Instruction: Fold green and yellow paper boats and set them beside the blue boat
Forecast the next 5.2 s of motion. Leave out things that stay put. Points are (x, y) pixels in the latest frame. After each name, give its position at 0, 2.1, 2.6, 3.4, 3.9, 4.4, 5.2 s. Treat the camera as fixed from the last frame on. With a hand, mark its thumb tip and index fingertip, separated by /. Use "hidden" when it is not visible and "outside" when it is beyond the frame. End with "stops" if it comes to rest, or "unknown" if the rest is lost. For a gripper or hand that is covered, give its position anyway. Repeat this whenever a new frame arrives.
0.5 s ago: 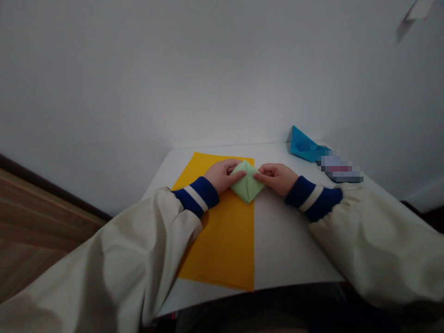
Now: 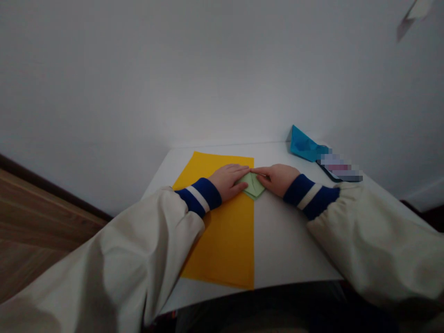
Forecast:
light green paper boat: (253, 184) (250, 175) (248, 175) (247, 176) (249, 175) (252, 182) (250, 176)
left hand: (246, 184)/(250, 170) (245, 185)/(240, 165) (247, 186)/(236, 164) (246, 185)/(235, 163) (245, 187)/(240, 165) (244, 178)/(247, 165) (248, 172)/(239, 179)
right hand: (258, 176)/(251, 171) (254, 192)/(249, 193) (256, 185)/(257, 188) (253, 179)/(250, 171) (253, 181)/(248, 165) (253, 171)/(251, 171) (248, 177)/(247, 174)

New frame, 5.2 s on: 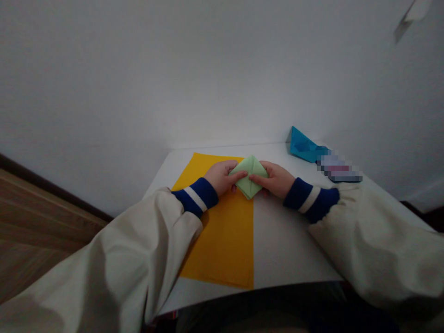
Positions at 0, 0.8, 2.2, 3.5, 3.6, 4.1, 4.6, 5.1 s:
light green paper boat: (250, 176) (250, 164) (246, 167) (251, 170) (250, 170) (254, 178) (250, 175) (250, 174)
left hand: (248, 173)/(239, 179) (249, 184)/(244, 160) (245, 162)/(249, 157) (232, 159)/(232, 158) (230, 160)/(235, 160) (240, 176)/(236, 176) (237, 177)/(231, 175) (234, 176)/(225, 177)
right hand: (248, 177)/(247, 175) (250, 181)/(251, 172) (249, 161)/(247, 161) (263, 150)/(267, 153) (263, 151)/(268, 153) (260, 160)/(260, 161) (265, 167)/(268, 170) (273, 176)/(273, 174)

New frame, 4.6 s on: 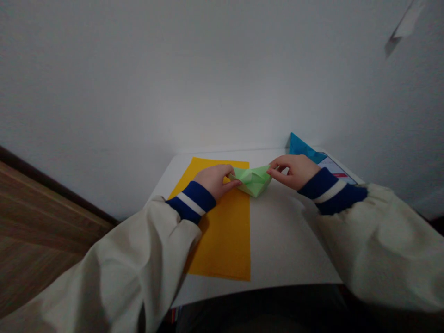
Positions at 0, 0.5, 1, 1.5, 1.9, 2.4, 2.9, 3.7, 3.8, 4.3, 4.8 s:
light green paper boat: (253, 180) (252, 179) (253, 177) (258, 183) (260, 188) (259, 188) (255, 182) (249, 183) stops
left hand: (239, 182)/(232, 179) (235, 181)/(226, 181) (242, 179)/(243, 175) (247, 186)/(247, 183) (248, 190)/(247, 188) (248, 186)/(246, 183) (243, 181)/(235, 185) (228, 175)/(221, 176) (227, 176)/(221, 175) (229, 175)/(224, 177) (246, 184)/(242, 175)
right hand: (268, 172)/(271, 175) (276, 182)/(276, 180) (262, 173)/(253, 170) (261, 183)/(262, 184) (265, 188)/(266, 187) (258, 179)/(263, 183) (264, 173)/(265, 167) (267, 177)/(278, 181) (268, 177)/(277, 181) (267, 177)/(272, 176) (255, 180)/(253, 176)

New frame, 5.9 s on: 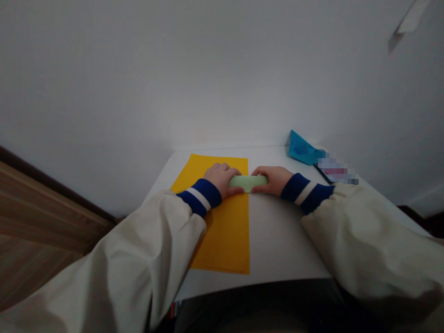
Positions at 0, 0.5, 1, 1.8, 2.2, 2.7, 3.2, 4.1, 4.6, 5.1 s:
light green paper boat: (248, 183) (247, 185) (248, 180) (245, 177) (245, 158) (238, 159) (239, 159) (240, 157) (243, 161) (248, 164)
left hand: (243, 190)/(239, 176) (236, 192)/(235, 179) (234, 182)/(231, 172) (232, 180)/(235, 178) (247, 177)/(247, 160) (249, 172)/(247, 154) (252, 174)/(238, 140) (251, 172)/(246, 143) (257, 178)/(249, 142) (246, 174)/(249, 142)
right hand: (251, 190)/(253, 179) (256, 193)/(256, 180) (259, 183)/(257, 175) (261, 182)/(252, 181) (255, 165)/(257, 154) (252, 177)/(249, 160) (253, 177)/(247, 157) (259, 177)/(240, 157) (252, 172)/(240, 156) (256, 172)/(244, 151)

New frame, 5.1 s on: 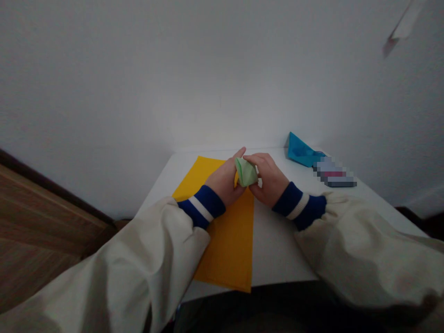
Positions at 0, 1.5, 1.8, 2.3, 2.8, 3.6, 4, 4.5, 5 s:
light green paper boat: (246, 172) (246, 184) (247, 186) (247, 180) (246, 179) (244, 180) (246, 175) (244, 181) (245, 182)
yellow paper sheet: (221, 220) (221, 220) (221, 220) (221, 220) (221, 220) (221, 220) (216, 221) (210, 216) (211, 214)
left hand: (244, 182)/(247, 151) (238, 189)/(237, 193) (236, 189)/(239, 191) (234, 185)/(239, 185) (230, 186)/(239, 178) (225, 182)/(229, 177) (230, 188)/(228, 176) (218, 185)/(218, 179) (213, 177)/(219, 166)
right hand: (254, 180)/(241, 160) (258, 189)/(252, 195) (258, 187)/(250, 194) (264, 177)/(255, 179) (262, 181)/(252, 182) (246, 199)/(253, 186) (258, 183)/(262, 184) (270, 179)/(266, 180) (272, 181)/(263, 174)

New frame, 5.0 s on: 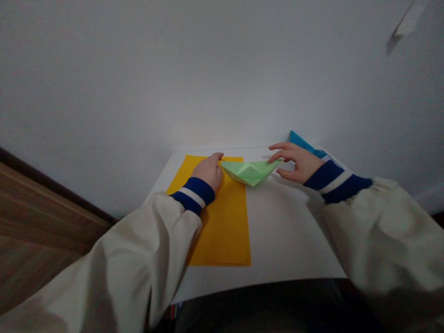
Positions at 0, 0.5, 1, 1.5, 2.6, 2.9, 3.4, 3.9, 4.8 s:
light green paper boat: (250, 172) (252, 169) (261, 158) (258, 164) (251, 167) (248, 170) (247, 169) (280, 151) (284, 150)
left hand: (217, 167)/(223, 156) (224, 169)/(233, 158) (244, 175)/(253, 165) (238, 178)/(249, 170) (223, 164)/(230, 164) (224, 166)/(231, 153) (228, 174)/(223, 160) (228, 175)/(223, 165) (228, 175)/(223, 165)
right hand: (279, 170)/(270, 163) (276, 169)/(278, 168) (260, 171)/(268, 174) (276, 179)/(267, 161) (274, 179)/(270, 171) (272, 175)/(269, 172) (267, 175)/(271, 175) (285, 155)/(295, 162) (285, 155)/(295, 160)

